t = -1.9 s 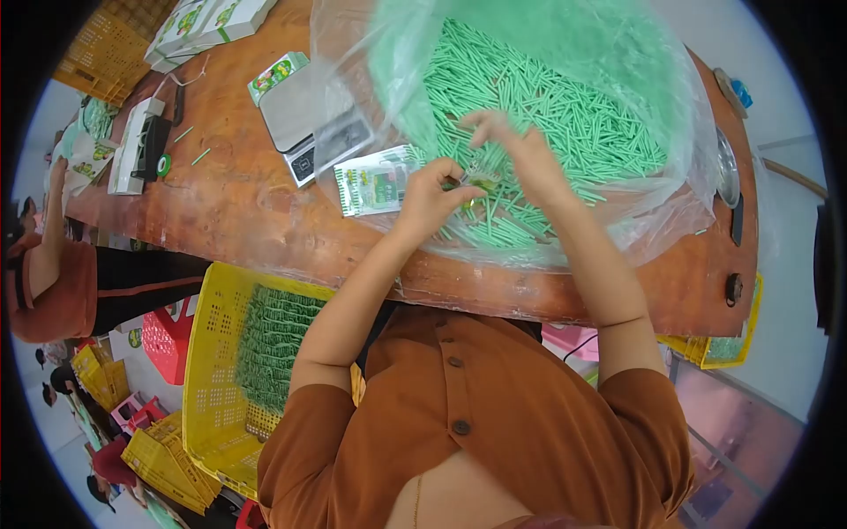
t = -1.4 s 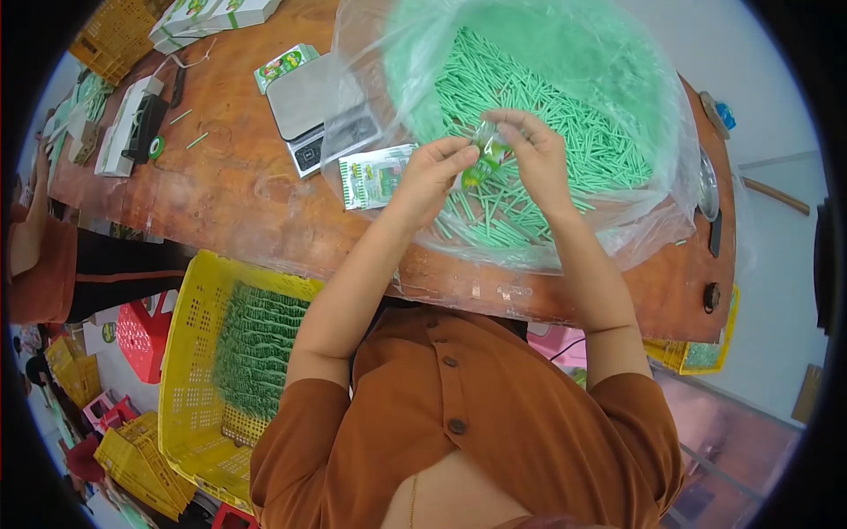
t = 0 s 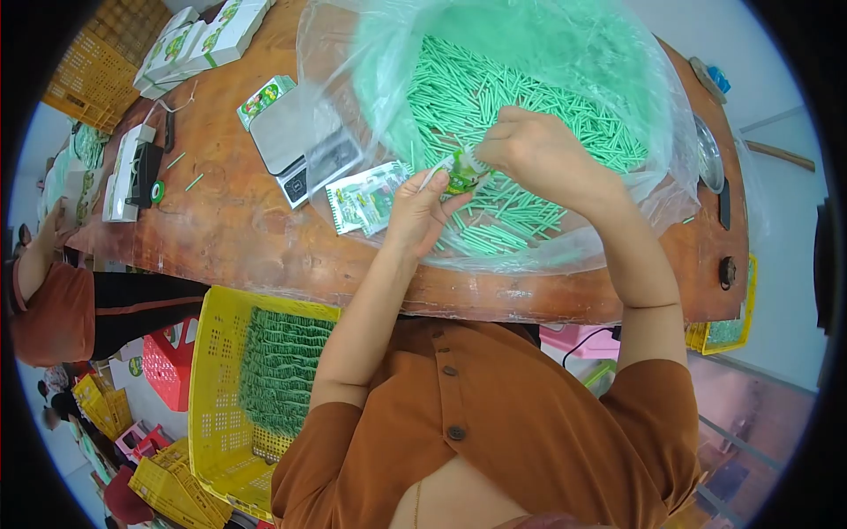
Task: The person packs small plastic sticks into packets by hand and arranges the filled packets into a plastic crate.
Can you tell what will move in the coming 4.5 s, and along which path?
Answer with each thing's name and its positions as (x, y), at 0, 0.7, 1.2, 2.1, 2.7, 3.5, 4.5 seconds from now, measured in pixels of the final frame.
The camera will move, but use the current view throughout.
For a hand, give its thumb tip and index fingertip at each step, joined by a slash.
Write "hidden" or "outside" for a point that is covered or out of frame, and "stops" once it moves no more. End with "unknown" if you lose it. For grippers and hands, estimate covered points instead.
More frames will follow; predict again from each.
large clear plastic bag of green sticks: (503, 119) (503, 119) (503, 119) (503, 119) (503, 119) (503, 119) (535, 104)
stack of empty printed packets: (367, 197) (367, 197) (367, 197) (367, 197) (341, 195) (368, 192) (389, 193)
green and white printed packet: (458, 172) (436, 161) (448, 165) hidden hidden hidden hidden
left hand: (443, 174)/(450, 163) (406, 163)/(424, 146) (428, 168)/(437, 157) (232, 414)/(228, 418) (200, 389)/(202, 389) (404, 228)/(392, 195) (391, 64)/(394, 63)
right hand: (522, 153)/(509, 145) (497, 137)/(487, 124) (505, 134)/(498, 132) (352, 255)/(337, 259) (378, 216)/(366, 211) (447, 99)/(448, 95) (441, 160)/(441, 145)

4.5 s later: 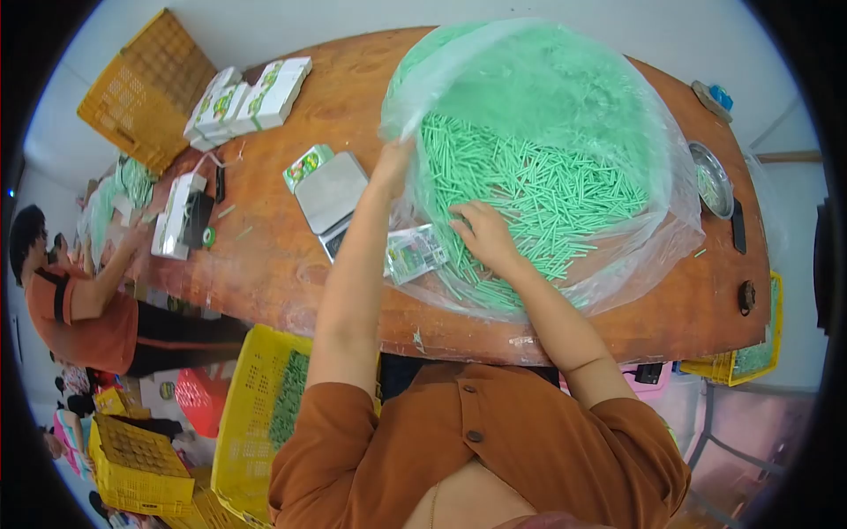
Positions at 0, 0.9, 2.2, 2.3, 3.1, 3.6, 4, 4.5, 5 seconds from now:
large clear plastic bag of green sticks: (536, 165) (511, 175) (515, 174) (515, 173) (517, 180) stops
stack of empty printed packets: (413, 253) (399, 253) (389, 258) stops
green and white printed packet: hidden hidden hidden hidden hidden (382, 262) (382, 262) (382, 262) (402, 255)
small bunch of green sticks: hidden hidden hidden hidden hidden hidden hidden (487, 210) (509, 200)
left hand: (412, 139)/(416, 136) (400, 283)/(388, 254) (408, 240)/(408, 231) (408, 240)/(404, 234) (411, 212)/(400, 185) (497, 174)/(466, 131) (329, 263)/(326, 250) (391, 284)/(389, 261) (397, 268)/(391, 268)
right hand: (455, 224)/(455, 211) (415, 175)/(405, 160) (464, 221)/(457, 205) (467, 218)/(462, 205) (457, 174)/(462, 164) (478, 192)/(473, 176) (484, 233)/(494, 225) (485, 215)/(494, 206) (497, 202)/(505, 200)

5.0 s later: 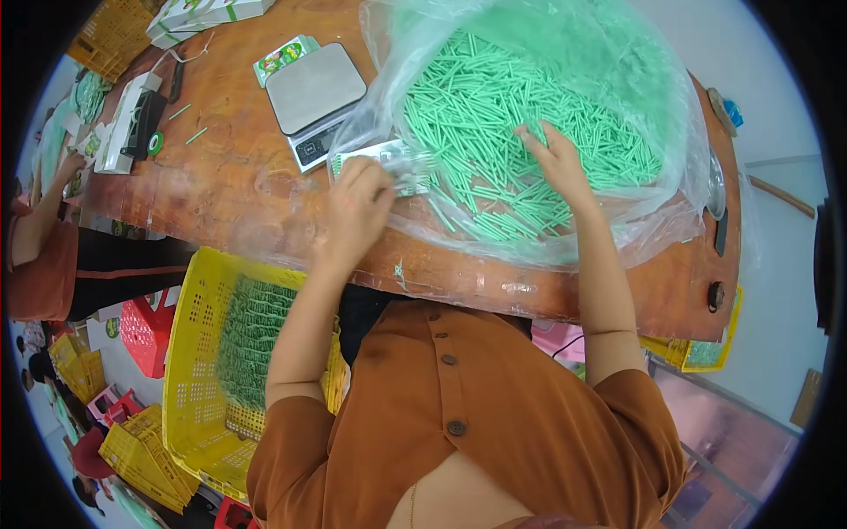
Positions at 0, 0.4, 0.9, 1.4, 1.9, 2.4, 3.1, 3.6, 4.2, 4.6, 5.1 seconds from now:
green and white printed packet: (400, 169) (492, 186) (487, 155) (371, 184) (212, 396) (218, 394) hidden hidden hidden hidden hidden
green and white printed packet: hidden (377, 171) (377, 171) (377, 171) (377, 171) (377, 171) (377, 171) (377, 171) (377, 171) (374, 171) (473, 176)
small bunch of green sticks: (535, 132) (531, 155) hidden hidden hidden hidden hidden hidden hidden hidden hidden
small bunch of green sticks: hidden hidden hidden hidden hidden hidden hidden hidden (564, 99) (511, 117) (556, 120)
left hand: (390, 185)/(384, 184) (479, 201)/(469, 192) (466, 158)/(476, 141) (336, 218)/(303, 183) (214, 395)/(209, 395) (217, 389)/(217, 388) (210, 384)/(210, 391) (182, 320)/(171, 303) (407, 54)/(405, 35) (375, 208)/(380, 185) (466, 190)/(450, 180)
right hand: (522, 131)/(528, 131) (538, 120)/(528, 142) (504, 142)/(505, 128) (422, 161)/(405, 157) (364, 280)/(351, 276) (348, 288)/(338, 289) (447, 142)/(462, 139) (472, 127)/(485, 124) (547, 105)/(534, 94) (497, 122)/(498, 108) (539, 113)/(524, 117)

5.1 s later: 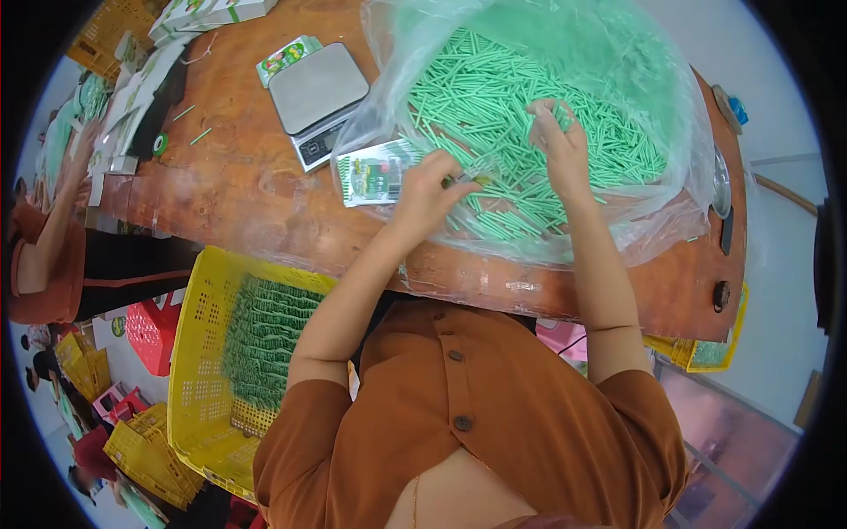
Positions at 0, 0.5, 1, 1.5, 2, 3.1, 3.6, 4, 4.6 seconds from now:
green and white printed packet: (476, 175) (482, 182) (273, 264) hidden hidden hidden hidden hidden hidden
green and white printed packet: (379, 173) (379, 173) (379, 173) (379, 173) (379, 173) (379, 173) (379, 173) (386, 174) (467, 180)
small bunch of green sticks: (559, 118) (499, 157) hidden hidden hidden hidden hidden hidden hidden
small bunch of green sticks: hidden hidden hidden hidden hidden (571, 115) (519, 133) (512, 153) (479, 158)
left hand: (469, 188)/(453, 179) (478, 189)/(473, 181) (257, 307)/(254, 290) (229, 381)/(226, 384) (199, 336)/(186, 328) (542, 90)/(526, 61) (377, 207)/(383, 180) (383, 199)/(375, 195) (467, 188)/(458, 183)
right hand: (541, 110)/(526, 115) (506, 155)/(487, 146) (312, 294)/(277, 303) (404, 229)/(394, 222) (502, 67)/(489, 51) (536, 132)/(527, 114) (502, 139)/(498, 135) (485, 150)/(489, 149) (492, 147)/(468, 136)

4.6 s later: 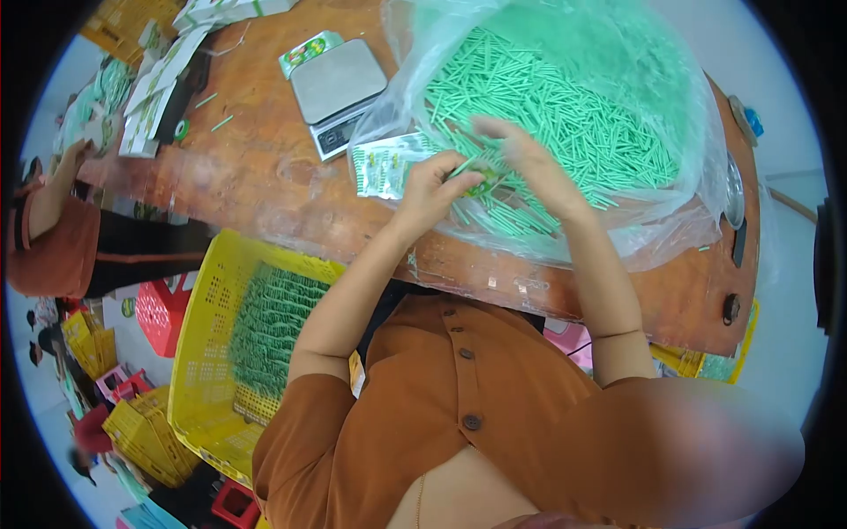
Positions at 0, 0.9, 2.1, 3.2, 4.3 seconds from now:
green and white printed packet: (479, 175) (209, 164) hidden hidden hidden
left hand: (479, 182)/(470, 177) (242, 235)/(236, 227) (194, 313)/(192, 310) (556, 93)/(556, 70) (528, 86)/(530, 92)
right hand: (502, 139)/(480, 130) (241, 187)/(224, 160) (525, 90)/(532, 83) (525, 122)/(521, 103) (526, 113)/(527, 113)

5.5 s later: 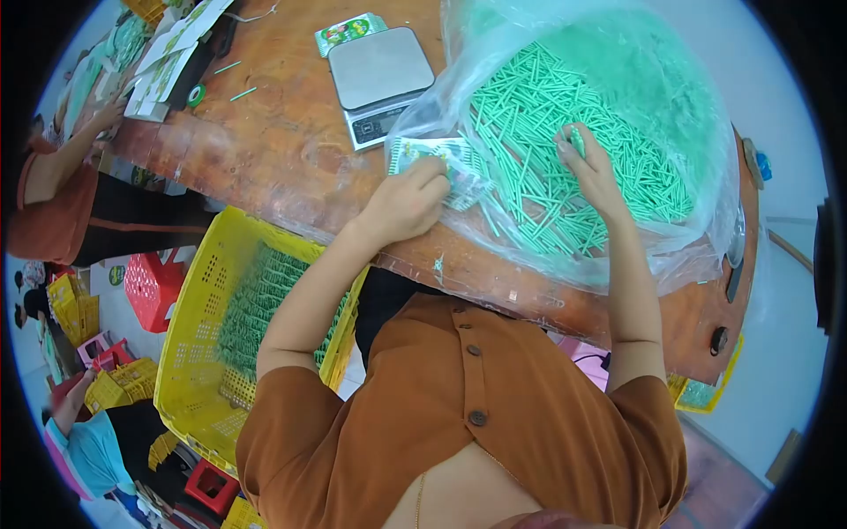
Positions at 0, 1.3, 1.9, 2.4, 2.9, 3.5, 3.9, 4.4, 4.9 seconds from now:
green and white printed packet: (453, 180) (492, 189) hidden hidden hidden hidden hidden hidden hidden
green and white printed packet: hidden (426, 164) (426, 164) (426, 164) (426, 164) (426, 164) (426, 164) (435, 171) (443, 184)
small bunch of green sticks: hidden hidden hidden hidden (608, 112) (606, 129) (604, 139) (614, 175) (601, 171)
left hand: (433, 197)/(445, 182) (482, 199)/(483, 169) (224, 347)/(219, 344) (205, 318)/(200, 315) (518, 127)/(509, 98) (383, 169)/(394, 153) (424, 200)/(437, 179) (421, 188)/(425, 185) (427, 195)/(437, 185)
right hand: (559, 148)/(558, 138) (517, 190)/(498, 187) (412, 261)/(393, 253) (536, 138)/(539, 132) (603, 115)/(592, 114) (558, 180)/(571, 172) (585, 138)/(586, 144) (603, 170)/(607, 158) (612, 185)/(596, 161)

